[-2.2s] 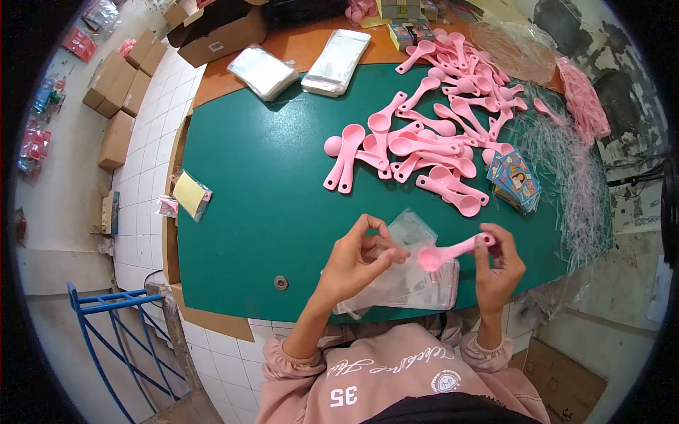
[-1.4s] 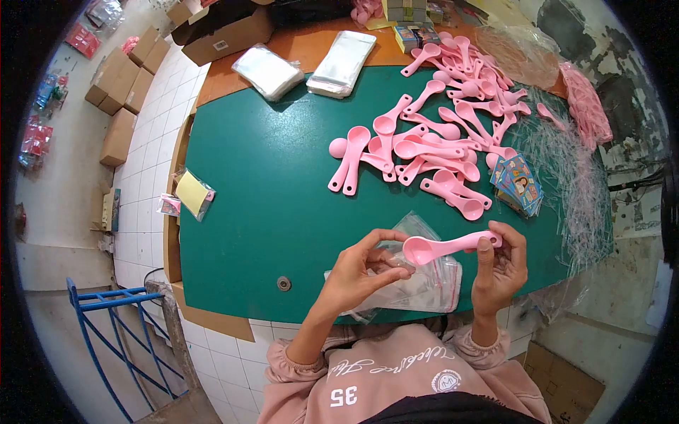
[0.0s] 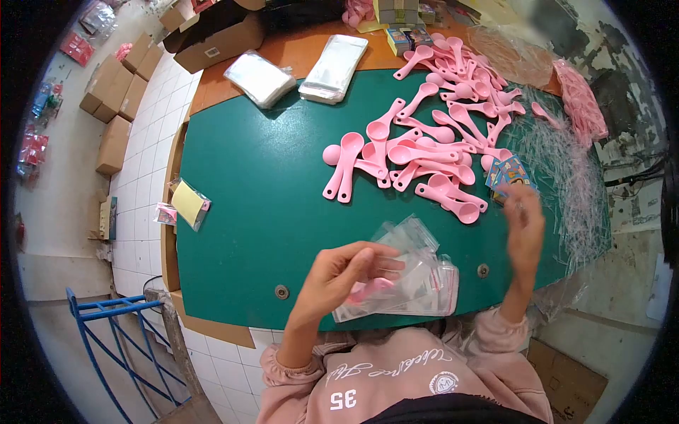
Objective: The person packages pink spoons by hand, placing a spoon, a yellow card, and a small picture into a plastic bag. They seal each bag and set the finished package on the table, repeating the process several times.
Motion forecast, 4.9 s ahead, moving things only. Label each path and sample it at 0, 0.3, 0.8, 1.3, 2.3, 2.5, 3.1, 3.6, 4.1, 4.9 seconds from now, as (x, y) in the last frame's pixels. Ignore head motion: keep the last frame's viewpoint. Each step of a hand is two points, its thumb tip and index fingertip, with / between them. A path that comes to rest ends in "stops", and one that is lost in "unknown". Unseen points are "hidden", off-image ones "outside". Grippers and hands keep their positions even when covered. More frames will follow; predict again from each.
pink plastic spoon: (369, 287) (364, 284) (372, 291) (389, 302) (392, 308) (398, 284) (391, 262) (381, 272) (385, 274) (391, 278)
clear plastic bag: (384, 265) (377, 265) (385, 276) (404, 288) (404, 298) (403, 282) (377, 257) (370, 257) (376, 259) (376, 262)
picture card with yellow back: (515, 183) (518, 186) (484, 216) (424, 289) (406, 293) (399, 274) (377, 238) (372, 240) (376, 243) (375, 247)
left hand: (373, 251)/(395, 254) (364, 247)/(385, 249) (381, 254)/(402, 260) (403, 274)/(410, 269) (360, 311)/(365, 257) (354, 287)/(335, 237) (359, 305)/(350, 268) (351, 292)/(358, 279) (365, 303)/(375, 285) (370, 298)/(360, 264)
right hand: (509, 201)/(499, 191) (532, 189)/(541, 181) (508, 214)/(501, 196) (445, 284)/(434, 264) (431, 292)/(436, 281) (430, 270)/(436, 261) (377, 316)/(376, 304) (404, 331)/(405, 319) (384, 319)/(386, 306) (383, 321)/(384, 315)

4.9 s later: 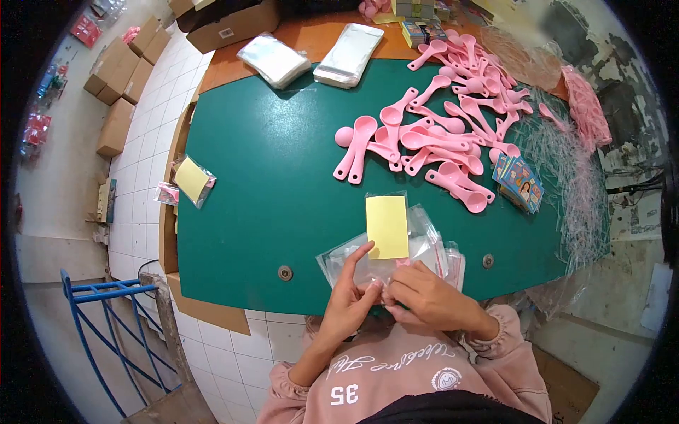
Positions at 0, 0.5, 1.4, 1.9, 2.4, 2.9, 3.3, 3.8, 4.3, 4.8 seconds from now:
pink plastic spoon: (402, 260) (403, 257) (413, 273) (413, 274) (263, 201) stops
clear plastic bag: (388, 242) (391, 241) (396, 244) (395, 244) (250, 184) stops
picture card with yellow back: (387, 227) (389, 225) (395, 239) (393, 241) (246, 181) stops
pink plastic spoon: (456, 189) (456, 189) (456, 189) (456, 189) (448, 200) (502, 205) (457, 227) (446, 230) (420, 247) (354, 267)
clear plastic bag: hidden hidden hidden hidden (383, 245) (394, 244) (394, 248) (384, 257) (383, 271) (367, 248)
left hand: (378, 282)/(369, 246) (379, 287)/(391, 279) (381, 292)/(380, 285) (381, 290)/(378, 280) (269, 214)/(256, 197) (400, 240)/(394, 226) (400, 245)/(397, 237) (391, 250)/(384, 226) (398, 255)/(403, 243) (375, 227)/(390, 226)
right hand: (391, 305)/(393, 298) (589, 177)/(590, 166) (421, 276)/(423, 273) (419, 272)/(420, 256) (463, 206)/(465, 192) (497, 203)/(496, 183) (469, 223)/(479, 207) (472, 223)/(482, 207) (431, 241)/(449, 216) (536, 184)/(545, 183)

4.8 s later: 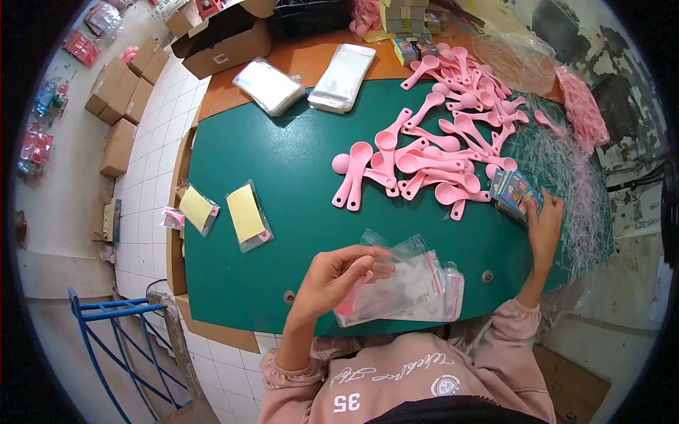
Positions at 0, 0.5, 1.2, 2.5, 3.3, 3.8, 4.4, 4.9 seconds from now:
pink plastic spoon: (353, 294) (358, 303) (390, 306) (390, 266) (391, 279) (390, 273) (389, 267) (386, 265)
clear plastic bag: (366, 273) (381, 275) (408, 296) (374, 254) (374, 261) (373, 265) (370, 252) (369, 250)
picture card with yellow back: (520, 196) (466, 234) (421, 291) (372, 239) (370, 250) (369, 255) (366, 240) (365, 237)
left hand: (371, 257)/(386, 253) (390, 261)/(402, 259) (411, 283)/(401, 233) (361, 307)/(345, 272) (361, 307)/(341, 268) (366, 305)/(347, 269) (370, 289)/(339, 243) (365, 285)/(377, 272)
right hand: (533, 197)/(542, 194) (472, 235)/(476, 221) (426, 294)/(417, 272) (389, 321)/(385, 306) (374, 326)/(378, 313) (382, 328)/(384, 313) (384, 312)/(383, 303) (525, 161)/(525, 155)

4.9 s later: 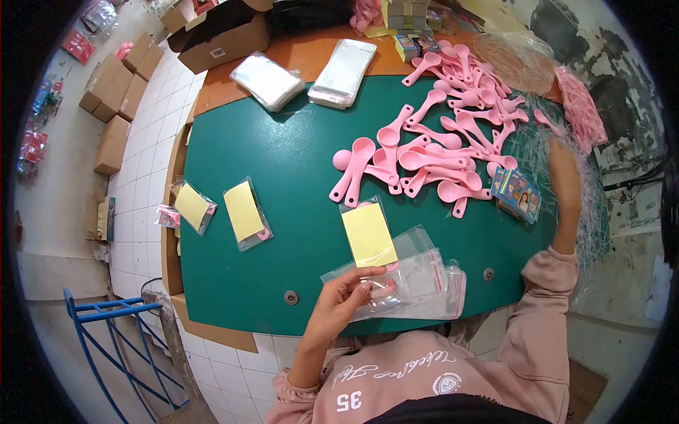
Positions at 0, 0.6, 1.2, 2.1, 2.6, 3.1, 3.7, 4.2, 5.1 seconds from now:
clear plastic bag: (371, 248) (370, 250) (371, 248) (370, 241) (367, 241) (367, 241) (364, 247) (215, 197) hidden
picture card with yellow back: (369, 235) (368, 236) (368, 234) (369, 239) (366, 238) (365, 239) (364, 246) (213, 194) hidden
clear plastic bag: hidden hidden hidden hidden hidden hidden hidden (378, 267) (396, 256)
left hand: (368, 284)/(380, 271) (364, 286)/(375, 277) (364, 282)/(378, 269) (372, 286)/(366, 280) (359, 276)/(347, 268) (366, 272)/(347, 253) (354, 261)/(327, 234) (252, 222)/(231, 201) (391, 257)/(385, 236)
right hand: (527, 160)/(527, 154) (451, 282)/(448, 274) (537, 130)/(534, 115) (399, 269)/(400, 264) (400, 251)/(405, 247) (398, 256)/(389, 233) (397, 264)/(388, 240) (411, 259)/(401, 243) (406, 202)/(406, 178)

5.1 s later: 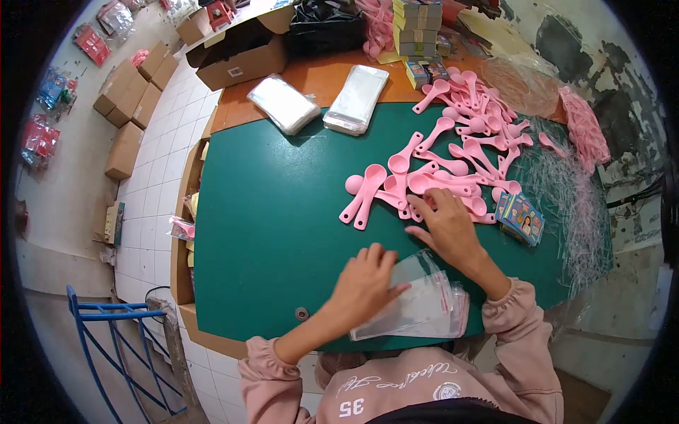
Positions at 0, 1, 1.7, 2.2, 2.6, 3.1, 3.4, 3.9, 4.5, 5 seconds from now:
pink plastic spoon: (439, 185) (433, 227) (408, 238) (370, 266) (364, 270) (358, 271) (359, 270) (365, 280) (389, 259) (381, 209)
clear plastic bag: (403, 278) (391, 262) (388, 267) (378, 262) (383, 258) (376, 262) (382, 263) (384, 275) (401, 257) (386, 256)
picture card with yellow back: (523, 218) (523, 218) (523, 218) (523, 218) (523, 218) (524, 218) (496, 212) (409, 265) (392, 249) (386, 236)
left hand: (398, 278)/(394, 258) (389, 246)/(397, 228) (394, 241)/(396, 223) (390, 234)/(396, 240) (373, 222)/(386, 230) (383, 238)/(388, 249) (387, 239)/(395, 247) (396, 252)/(403, 239) (372, 263)/(377, 225) (379, 299)/(361, 265)
right hand: (414, 226)/(415, 204) (444, 208)/(445, 202) (428, 219)/(429, 214) (406, 258)/(404, 242) (437, 263)/(422, 242) (542, 221)/(551, 219) (517, 206)/(519, 199) (414, 255)/(421, 241) (424, 262)/(426, 257) (403, 309)/(399, 283)

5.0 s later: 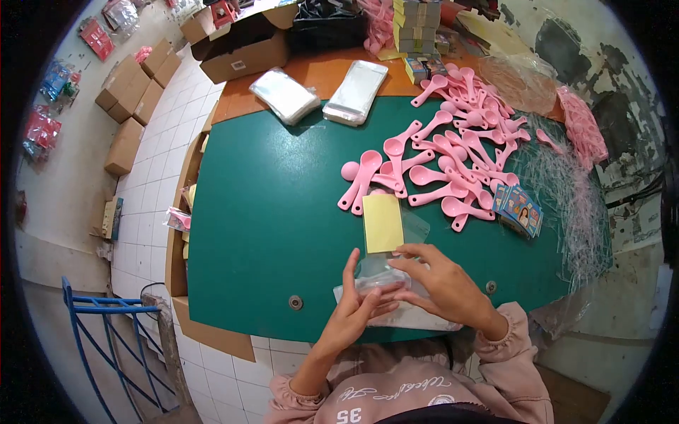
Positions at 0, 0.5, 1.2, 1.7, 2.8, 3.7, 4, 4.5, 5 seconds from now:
pink plastic spoon: (379, 194) (377, 194) (379, 209) (406, 261) (415, 254) hidden hidden hidden hidden
clear plastic bag: (383, 240) (381, 240) (385, 253) (390, 247) (391, 233) hidden hidden hidden hidden
picture card with yellow back: (383, 223) (381, 224) (383, 238) (389, 233) (390, 231) hidden hidden hidden hidden
pink plastic spoon: (375, 177) (375, 177) (375, 177) (375, 177) (375, 177) (417, 160) (444, 176) (432, 198) (407, 225)
clear plastic bag: (412, 228) (412, 228) (412, 228) (412, 228) (412, 228) (412, 228) (397, 252) (391, 255) (389, 253)
left hand: (376, 286)/(357, 251) (365, 289)/(343, 255) (369, 274)/(359, 245) (373, 274)/(389, 271) (382, 269)/(376, 263) (362, 234)/(351, 228) (398, 239)/(398, 213) (398, 225)/(394, 211) (397, 222)/(407, 229)
right hand: (400, 296)/(396, 268) (379, 286)/(381, 275) (423, 306)/(428, 295) (418, 288)/(417, 259) (419, 247)/(416, 238) (418, 164)/(424, 158) (471, 164)/(477, 155) (457, 178)/(463, 169) (431, 198)/(439, 188)

